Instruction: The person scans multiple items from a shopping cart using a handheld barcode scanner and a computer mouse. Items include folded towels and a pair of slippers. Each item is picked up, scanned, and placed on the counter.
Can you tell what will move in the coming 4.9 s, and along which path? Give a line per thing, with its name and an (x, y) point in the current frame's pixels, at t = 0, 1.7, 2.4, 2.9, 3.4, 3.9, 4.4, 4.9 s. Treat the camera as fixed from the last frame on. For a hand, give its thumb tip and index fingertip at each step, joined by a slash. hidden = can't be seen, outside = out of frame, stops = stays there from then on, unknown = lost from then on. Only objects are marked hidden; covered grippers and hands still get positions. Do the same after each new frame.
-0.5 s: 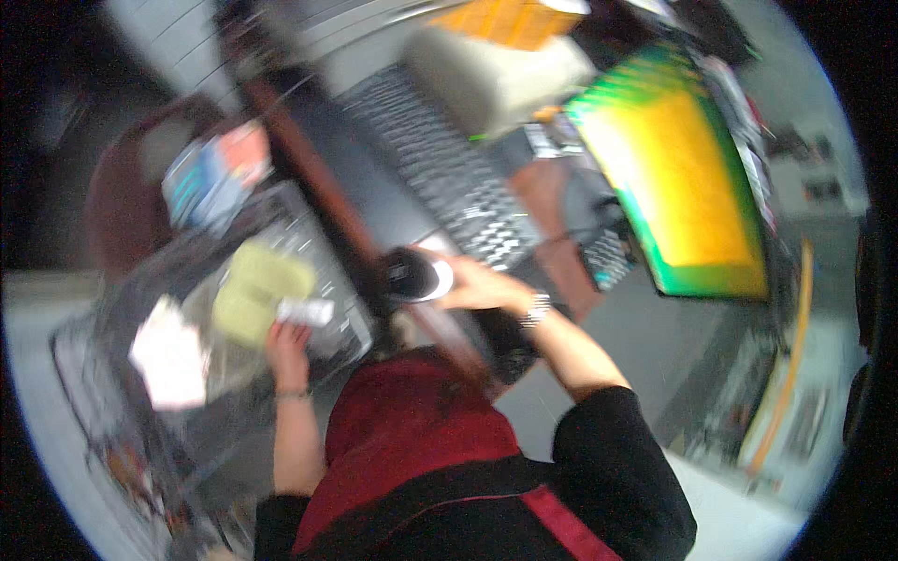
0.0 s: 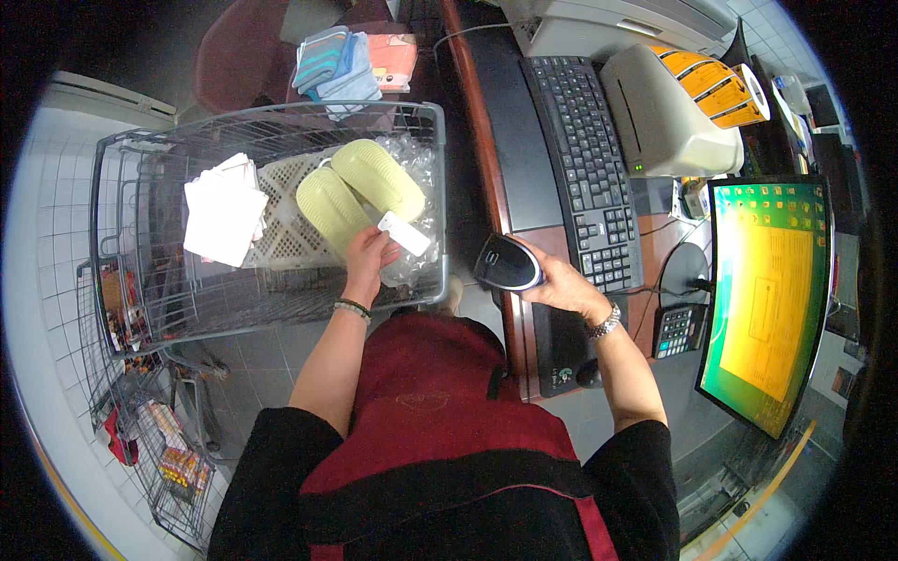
black handheld barcode scanner: (511, 264) (669, 274) (663, 280) stops
left hand: (384, 231)/(385, 227) (361, 213)/(364, 206) (363, 220)/(367, 211) (364, 221)/(367, 211) (364, 222)/(368, 212) (370, 231)/(370, 210) (380, 233)/(389, 213) (394, 214)/(399, 197)
right hand: (522, 298)/(509, 235) (646, 270)/(680, 284) (592, 315)/(616, 317) (567, 312)/(580, 309) (568, 312)/(581, 310) unknown

